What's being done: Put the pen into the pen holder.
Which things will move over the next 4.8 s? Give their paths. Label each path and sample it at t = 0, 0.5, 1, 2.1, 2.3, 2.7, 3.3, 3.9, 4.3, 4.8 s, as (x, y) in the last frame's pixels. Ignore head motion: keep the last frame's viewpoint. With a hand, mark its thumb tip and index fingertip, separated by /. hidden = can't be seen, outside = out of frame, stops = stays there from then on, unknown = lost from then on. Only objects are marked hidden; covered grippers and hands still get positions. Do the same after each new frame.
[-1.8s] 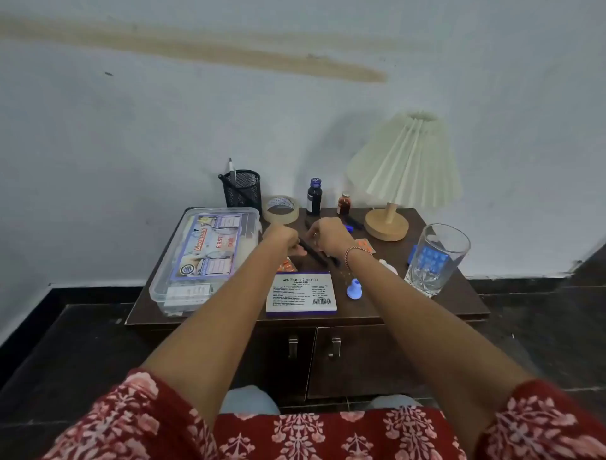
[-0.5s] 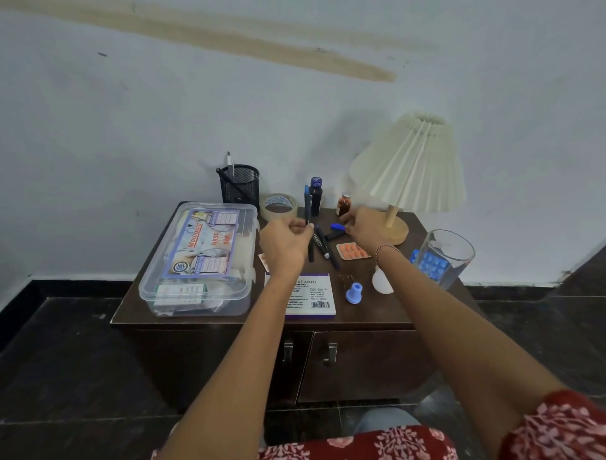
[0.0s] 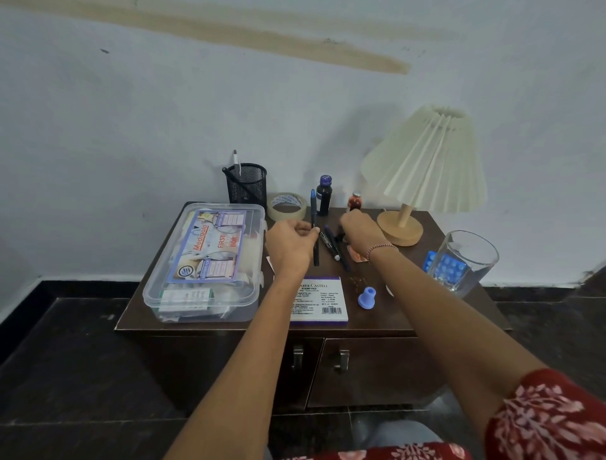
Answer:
black pen with blue tip: (314, 228) (315, 227) (318, 249) (319, 227) (322, 228) (322, 226) (311, 219) (310, 217) (284, 176) (257, 146)
dark pen cap: hidden (332, 211) (352, 214) (351, 201) (363, 196) (352, 204) (320, 191) (319, 188) (289, 147) (257, 124)
left hand: (315, 225)/(307, 223) (316, 224)/(309, 224) (323, 247)/(316, 246) (315, 238)/(317, 226) (316, 239)/(319, 227) (316, 238)/(318, 225) (310, 224)/(307, 214) (311, 221)/(309, 212) (284, 168)/(282, 167) (242, 126)/(257, 137)
right hand: (351, 242)/(345, 233) (334, 206)/(337, 201) (353, 212)/(355, 205) (364, 194)/(360, 178) (376, 190)/(372, 175) (361, 197)/(361, 182) (306, 247)/(328, 172) (306, 232)/(327, 167) (285, 174)/(293, 125) (262, 133)/(258, 111)

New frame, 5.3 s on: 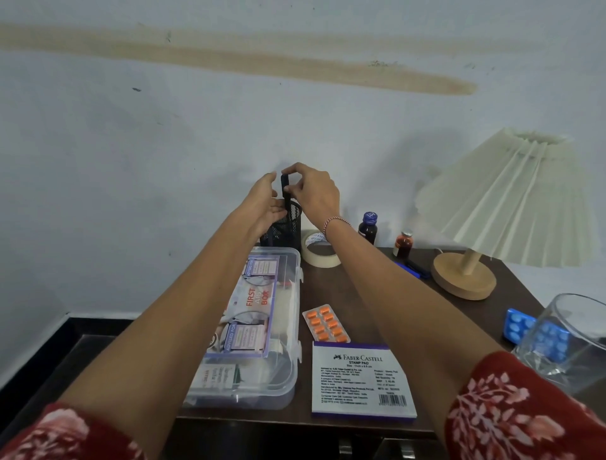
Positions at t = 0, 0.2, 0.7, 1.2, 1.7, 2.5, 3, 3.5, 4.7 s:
black marker pen with white end: (376, 295) (376, 295) (376, 295) (376, 295) (376, 295) (376, 295) (364, 293) (358, 279) (352, 262)
left hand: (275, 174)/(280, 195) (277, 175)/(284, 197) (285, 167)/(297, 184) (319, 227)/(328, 238) (364, 263)/(365, 278) (364, 265)/(359, 276) (359, 285)/(359, 286) (364, 277)/(357, 276) (359, 264)/(347, 256)
right hand: (287, 186)/(283, 173) (292, 191)/(284, 178) (301, 178)/(292, 172) (375, 234)/(360, 228) (406, 280)/(392, 275) (383, 284)/(375, 277) (369, 285)/(369, 275) (362, 275)/(369, 265) (411, 264)/(403, 258)

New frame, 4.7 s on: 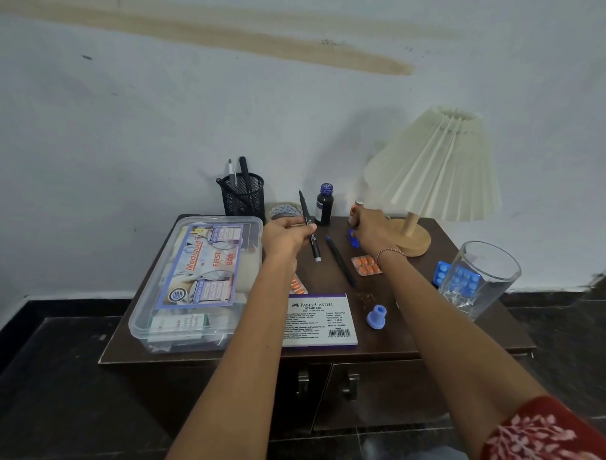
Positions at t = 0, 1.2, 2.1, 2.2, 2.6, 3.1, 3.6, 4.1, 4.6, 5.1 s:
black marker pen with white end: (310, 227) (312, 258) (305, 246) (303, 247) (311, 241) (306, 246) (311, 247) (312, 248) (296, 205) (254, 164)
bright blue pen cap: (353, 238) (373, 205) (355, 209) (354, 208) (349, 213) (324, 206) (323, 206) (323, 209) (302, 176) (257, 142)
left hand: (315, 227)/(305, 222) (319, 259)/(312, 243) (303, 254)/(302, 237) (301, 253)/(300, 237) (305, 249)/(305, 233) (308, 238)/(304, 224) (315, 241)/(309, 232) (315, 240)/(312, 232) (292, 199)/(290, 188) (246, 165)/(260, 163)
right hand: (362, 229)/(355, 224) (374, 199)/(381, 190) (358, 202)/(357, 182) (358, 202)/(357, 182) (353, 204)/(358, 185) (305, 262)/(329, 184) (304, 255)/(329, 183) (306, 253)/(325, 185) (301, 205)/(309, 150) (262, 145)/(256, 134)

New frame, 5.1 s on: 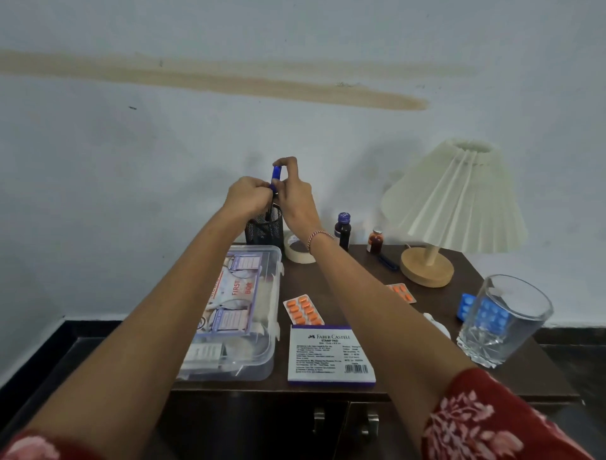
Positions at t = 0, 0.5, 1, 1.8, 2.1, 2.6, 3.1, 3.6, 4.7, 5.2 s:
black marker pen with white end: (273, 197) (273, 218) stops
bright blue pen cap: (276, 177) (273, 204) (269, 198) stops
black pen with blue tip: (369, 312) (369, 312) (369, 312) (369, 312) (367, 297) (356, 282) (332, 261) stops
dark pen cap: (388, 263) (388, 263) (388, 263) hidden hidden hidden hidden hidden (379, 227) (376, 234)
left hand: (265, 199)/(278, 196) (270, 204)/(276, 204) (279, 196)/(283, 200) (348, 262)/(349, 273) (352, 268)/(350, 279) (347, 273)/(347, 276) (331, 252)/(324, 254) (328, 252)/(323, 252) (321, 259)/(320, 248) (320, 257)/(321, 245)
right hand: (281, 179)/(276, 169) (275, 194)/(271, 190) (308, 189)/(298, 182) (367, 274)/(358, 268) (367, 289)/(356, 280) (349, 282)/(351, 268) (387, 257)/(383, 255) (374, 258)/(375, 248) (366, 222)/(363, 217) (370, 228)/(366, 226)

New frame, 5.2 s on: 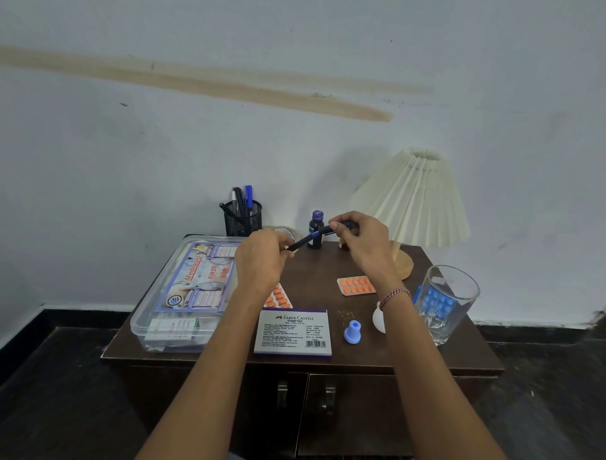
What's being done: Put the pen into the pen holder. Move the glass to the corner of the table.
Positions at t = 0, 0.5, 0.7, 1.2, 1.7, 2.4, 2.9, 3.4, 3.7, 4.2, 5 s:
black pen with blue tip: (297, 245) (304, 241) (302, 239) (297, 246) (299, 247) (278, 230) (256, 185) (258, 206) stops
dark pen cap: (339, 227) (333, 224) (319, 219) (309, 217) (312, 217) (286, 205) (267, 166) (262, 191) (255, 192) stops
left hand: (291, 247)/(293, 237) (299, 245)/(302, 235) (299, 244)/(302, 235) (295, 246)/(304, 235) (299, 246)/(303, 234) (275, 227)/(276, 218) (249, 178)/(260, 183) (256, 184)/(259, 198) (259, 185)/(260, 203) (279, 193)/(277, 210) (350, 239)/(355, 257)
right hand: (333, 221)/(331, 220) (327, 222)/(336, 212) (316, 227)/(318, 203) (289, 259)/(313, 192) (294, 254)/(312, 198) (275, 223)/(285, 182) (267, 171)/(265, 157) (264, 193)/(259, 181) (268, 196)/(270, 178) (295, 207)/(296, 192) (366, 244)/(356, 231)

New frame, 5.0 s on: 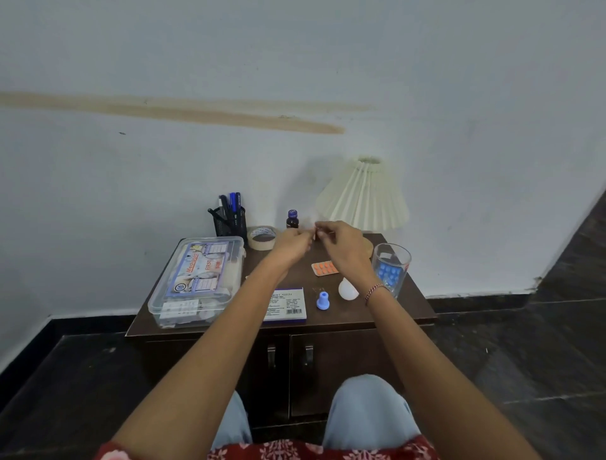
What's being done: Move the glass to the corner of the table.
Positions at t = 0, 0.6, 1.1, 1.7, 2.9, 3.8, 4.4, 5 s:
clear drinking glass: (389, 269) (389, 269) (392, 277) (389, 269) (190, 205) (188, 221) stops
left hand: (313, 228)/(317, 241) (370, 254)/(363, 255) (388, 256)/(367, 249) (374, 243)/(368, 255) (171, 191)/(172, 203) (171, 210)/(176, 218) (177, 204)/(174, 206) (173, 228)/(180, 205)
right hand: (323, 230)/(317, 222) (413, 244)/(416, 242) (408, 252)/(410, 259) (408, 245)/(407, 250) (201, 187)/(209, 187) (197, 208)/(203, 208) (202, 207)/(203, 218) (207, 221)/(196, 205)

